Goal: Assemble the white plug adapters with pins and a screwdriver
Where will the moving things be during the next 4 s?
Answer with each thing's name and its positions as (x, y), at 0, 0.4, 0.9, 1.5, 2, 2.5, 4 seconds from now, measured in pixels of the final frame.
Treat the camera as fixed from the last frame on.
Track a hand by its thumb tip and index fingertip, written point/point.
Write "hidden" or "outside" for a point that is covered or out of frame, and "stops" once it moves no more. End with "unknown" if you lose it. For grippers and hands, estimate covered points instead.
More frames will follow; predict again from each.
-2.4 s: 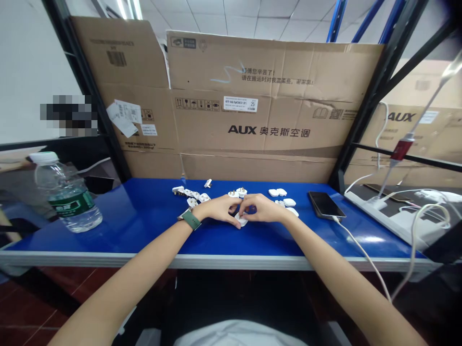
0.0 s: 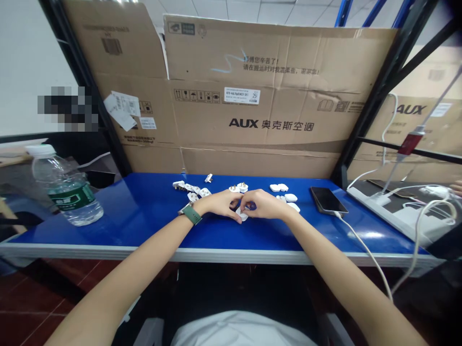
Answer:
small screwdriver with red and blue handle: (250, 205) (251, 204) (254, 192) (247, 196) stops
right hand: (247, 212)/(242, 213) (245, 210)/(245, 214) (256, 183)/(250, 178) (249, 190)/(246, 185) (249, 190)/(246, 185) (246, 191)/(244, 183) (245, 194)/(251, 187)

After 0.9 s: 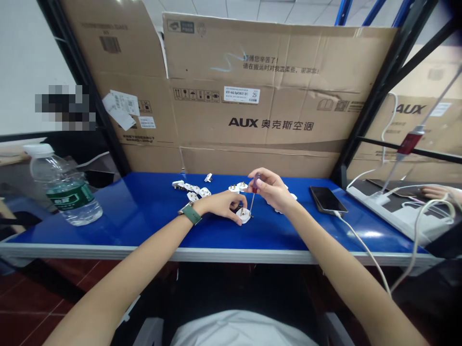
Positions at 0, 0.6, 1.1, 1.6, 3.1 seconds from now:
right hand: (256, 182)/(250, 178) (250, 189)/(246, 184) (250, 189)/(246, 184) (247, 190)/(244, 182) (245, 193)/(251, 186)

